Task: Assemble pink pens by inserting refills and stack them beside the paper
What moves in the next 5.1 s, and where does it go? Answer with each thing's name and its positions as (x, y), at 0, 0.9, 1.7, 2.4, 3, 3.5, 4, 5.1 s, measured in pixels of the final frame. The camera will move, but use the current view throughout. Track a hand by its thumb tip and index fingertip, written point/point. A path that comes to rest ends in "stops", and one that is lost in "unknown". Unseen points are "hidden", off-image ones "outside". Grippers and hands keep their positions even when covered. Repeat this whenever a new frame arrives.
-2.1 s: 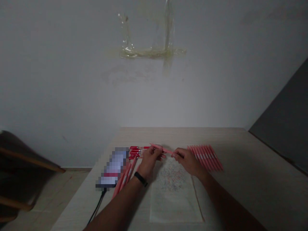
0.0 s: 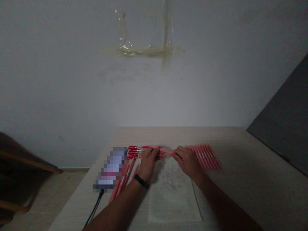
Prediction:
pink pen front barrel: (155, 148) (163, 155) (163, 155) (162, 154) (162, 155) (162, 155) (161, 156) (161, 151)
pink pen rear barrel: (169, 153) (172, 153) (174, 154) (172, 153) (173, 154) (174, 155) (174, 157) (177, 152)
white pen refill: hidden hidden hidden hidden hidden hidden (167, 156) (171, 146)
left hand: (160, 148)/(162, 149) (167, 156)/(167, 156) (165, 155)/(165, 157) (164, 155)/(165, 155) (165, 155)/(165, 155) (165, 156)/(165, 156) (164, 155)/(165, 156) (161, 155)/(161, 148)
right hand: (172, 154)/(173, 158) (175, 152)/(174, 155) (174, 156)/(172, 154) (174, 154)/(174, 156) (176, 151)/(175, 158) (173, 156)/(171, 155) (176, 160)/(171, 157) (179, 155)/(175, 150)

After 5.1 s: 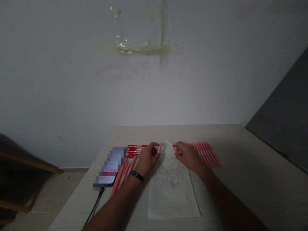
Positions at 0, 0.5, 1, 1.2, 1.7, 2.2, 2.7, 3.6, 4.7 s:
pink pen rear barrel: (176, 150) (176, 151) (176, 153) (176, 153) (174, 155) (172, 154) (174, 151) (181, 144) (176, 153)
white pen refill: (170, 144) (170, 146) (169, 148) (168, 148) (167, 156) (166, 157) (166, 156) (166, 153) (167, 152)
left hand: (159, 153)/(160, 147) (159, 157)/(160, 151) (158, 156)/(159, 152) (160, 155)/(160, 147) (163, 159)/(166, 157) (163, 159)/(166, 160) (162, 159)/(164, 159) stops
right hand: (178, 153)/(173, 148) (178, 154)/(173, 149) (177, 155)/(172, 151) (177, 155)/(172, 151) (175, 157)/(171, 157) (175, 156)/(170, 154) (177, 152)/(173, 152) (184, 146)/(181, 144) (179, 151)/(177, 150)

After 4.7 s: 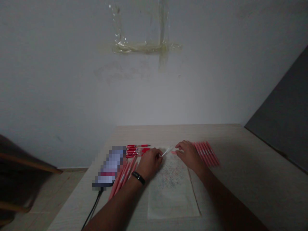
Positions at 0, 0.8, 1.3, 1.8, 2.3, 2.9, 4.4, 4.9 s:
white pen refill: (167, 152) (167, 153) (167, 153) (167, 154) (166, 153) (167, 153) (167, 155) (168, 159)
right hand: (178, 151)/(176, 149) (175, 151)/(173, 151) (175, 152)/(174, 152) (176, 153)/(174, 150) (176, 152)/(177, 153) (177, 154)/(176, 152) (178, 155)/(178, 156) (173, 160)/(172, 160)

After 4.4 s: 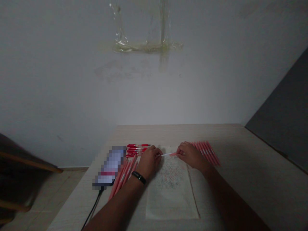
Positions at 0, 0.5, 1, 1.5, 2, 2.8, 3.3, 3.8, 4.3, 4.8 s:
pink pen front barrel: hidden hidden hidden hidden (159, 154) (159, 154) (161, 154) (166, 157) (167, 153) (165, 151)
white pen refill: (167, 155) (169, 159) (170, 160) (170, 159) (170, 157) (170, 161) stops
left hand: (159, 157)/(162, 156) (163, 161)/(167, 161) (158, 155)/(159, 153) (157, 157)/(157, 154) (157, 158)/(158, 153) (156, 159)/(158, 155) (160, 158)/(162, 150) (167, 159)/(168, 149) (166, 157)/(168, 152) (163, 154)/(165, 148)
right hand: (178, 154)/(178, 156) (173, 160)/(173, 160) (178, 161)/(177, 160) (179, 159)/(178, 161) (180, 160)/(179, 161) (180, 161)/(179, 163) (176, 156)/(177, 157) (170, 154)/(171, 152) (172, 151)/(173, 149) (171, 152)/(173, 151)

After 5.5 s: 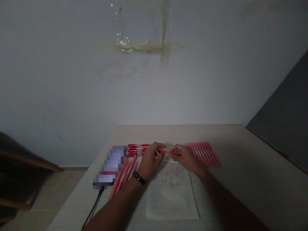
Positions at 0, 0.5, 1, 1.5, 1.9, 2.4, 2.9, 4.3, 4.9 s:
small pink pen tip: hidden hidden (172, 150) (170, 155) (168, 157) stops
left hand: (164, 153)/(165, 148) (163, 154)/(164, 152) (161, 156)/(166, 153) (160, 155)/(163, 151) (160, 156)/(164, 152) (161, 156)/(165, 153) (163, 157)/(166, 155) (163, 153)/(165, 144) (164, 152)/(165, 149)

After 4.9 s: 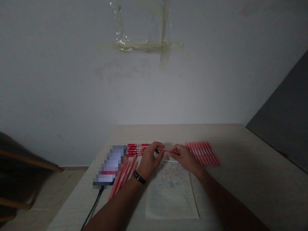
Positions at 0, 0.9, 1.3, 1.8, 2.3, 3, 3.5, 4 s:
left hand: (164, 151)/(164, 149) (162, 157)/(165, 151) (160, 154)/(162, 150) (158, 154)/(161, 150) (157, 155)/(161, 150) (159, 155)/(162, 151) (161, 155)/(162, 152) (151, 141)/(150, 148)
right hand: (170, 154)/(171, 154) (173, 152)/(173, 151) (170, 156)/(171, 155) (166, 159)/(167, 159) (170, 154)/(171, 156) (170, 154)/(170, 157) (174, 149)/(175, 152) (184, 142)/(187, 147)

